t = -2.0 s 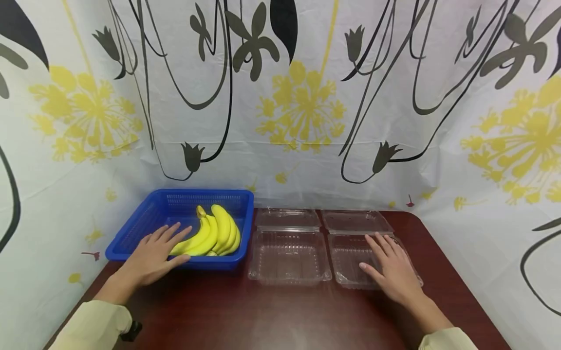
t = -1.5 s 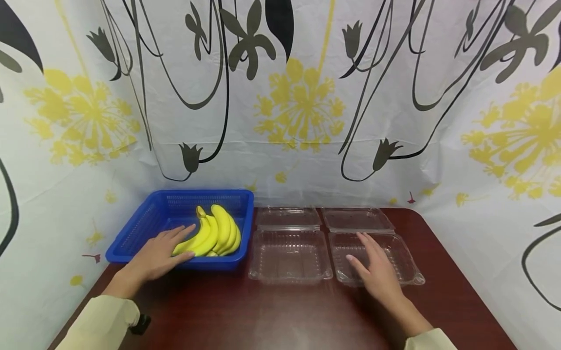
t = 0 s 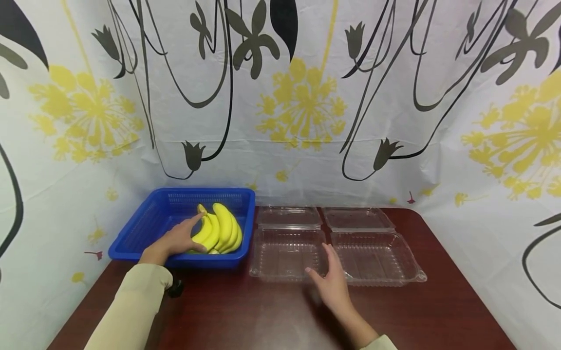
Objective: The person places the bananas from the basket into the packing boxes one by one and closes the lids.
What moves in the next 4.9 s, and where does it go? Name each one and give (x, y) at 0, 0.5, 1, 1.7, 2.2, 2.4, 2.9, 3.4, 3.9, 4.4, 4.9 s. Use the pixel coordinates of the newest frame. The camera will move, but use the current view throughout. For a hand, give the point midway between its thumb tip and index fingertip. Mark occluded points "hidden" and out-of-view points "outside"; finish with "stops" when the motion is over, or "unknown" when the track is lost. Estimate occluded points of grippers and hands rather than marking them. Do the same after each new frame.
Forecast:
yellow banana bunch: (207, 233) (208, 232) (206, 229) (204, 224) (202, 217) (205, 211) (223, 202) (244, 201) (267, 202) (288, 215) (299, 239)
left hand: (211, 231) (212, 234) (209, 235) (205, 231) (204, 222) (208, 217) (225, 209) (245, 203) (267, 206) (288, 220) (301, 243)

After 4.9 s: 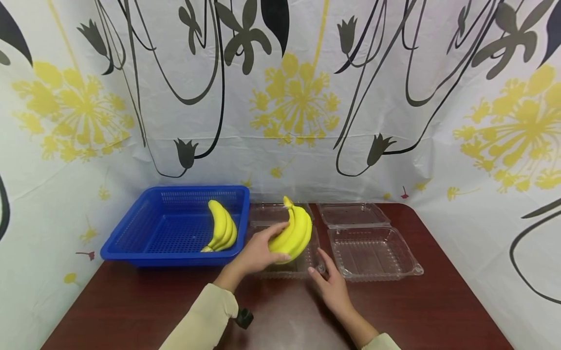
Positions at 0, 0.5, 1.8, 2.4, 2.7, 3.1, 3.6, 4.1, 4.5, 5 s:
yellow banana bunch: (294, 235) (295, 248) (293, 256) (292, 256) stops
left hand: (295, 239) (297, 250) (296, 258) (290, 253) (278, 249) (271, 244) (260, 247) (260, 251) stops
right hand: (319, 258) (318, 257) (321, 256) (325, 255) (329, 251) (336, 249) (332, 243) (327, 225) (327, 213) (329, 210)

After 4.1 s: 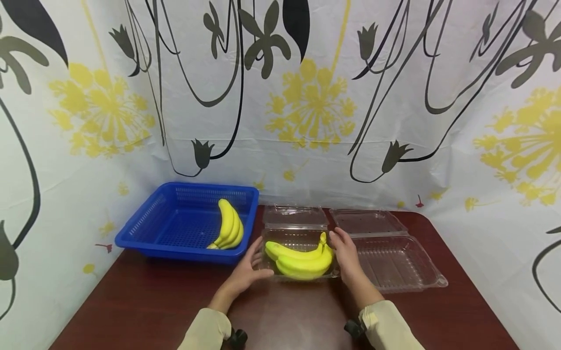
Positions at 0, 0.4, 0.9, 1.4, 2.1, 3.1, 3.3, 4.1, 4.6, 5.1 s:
right hand: (340, 230) (340, 218) (342, 216) (344, 217) (346, 218) (345, 210) (347, 210) (344, 235) (338, 243) (336, 248)

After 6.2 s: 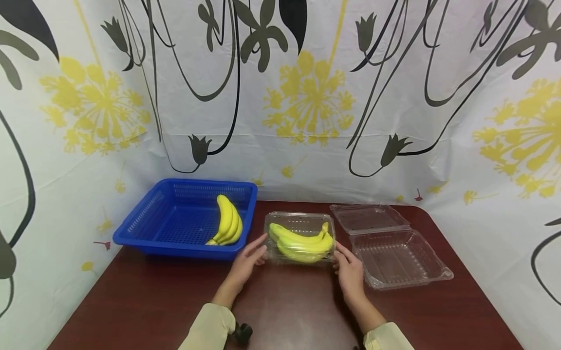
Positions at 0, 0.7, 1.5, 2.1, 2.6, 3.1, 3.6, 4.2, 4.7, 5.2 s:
yellow banana bunch: (302, 243) (302, 243) (302, 243) (302, 243) (302, 243) (302, 243) (300, 234) stops
clear plastic clamshell box: (300, 238) (300, 239) (300, 238) (300, 237) (300, 235) (300, 235) (299, 231) stops

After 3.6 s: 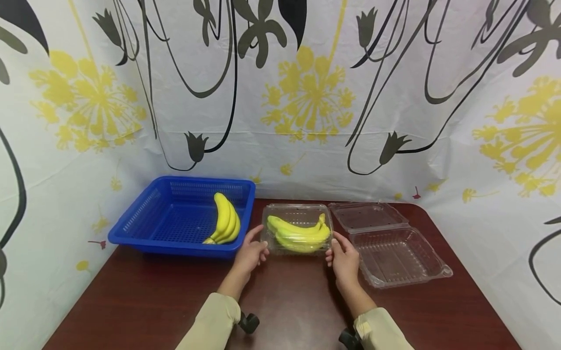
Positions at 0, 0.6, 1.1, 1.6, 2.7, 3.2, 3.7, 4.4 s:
left hand: (270, 235) (266, 230) (269, 233) (273, 231) (254, 217) (240, 216) (232, 216) (232, 218)
right hand: (338, 237) (336, 236) (337, 238) (337, 236) (370, 227) (388, 227) (399, 229) (422, 228)

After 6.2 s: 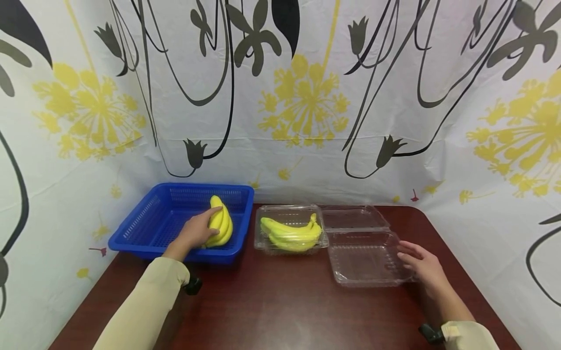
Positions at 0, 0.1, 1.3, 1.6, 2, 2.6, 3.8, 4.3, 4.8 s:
yellow banana bunch: (220, 224) (220, 223) (234, 192) (248, 192) (266, 195) (301, 210) (337, 226) (353, 243) (357, 251)
clear plastic clamshell box: (366, 251) (365, 251) (350, 251) stops
left hand: (225, 219) (225, 218) (232, 197) (245, 197) (261, 201) (288, 214) (320, 234) (339, 247) (346, 250)
right hand: (404, 247) (403, 247) (393, 254) stops

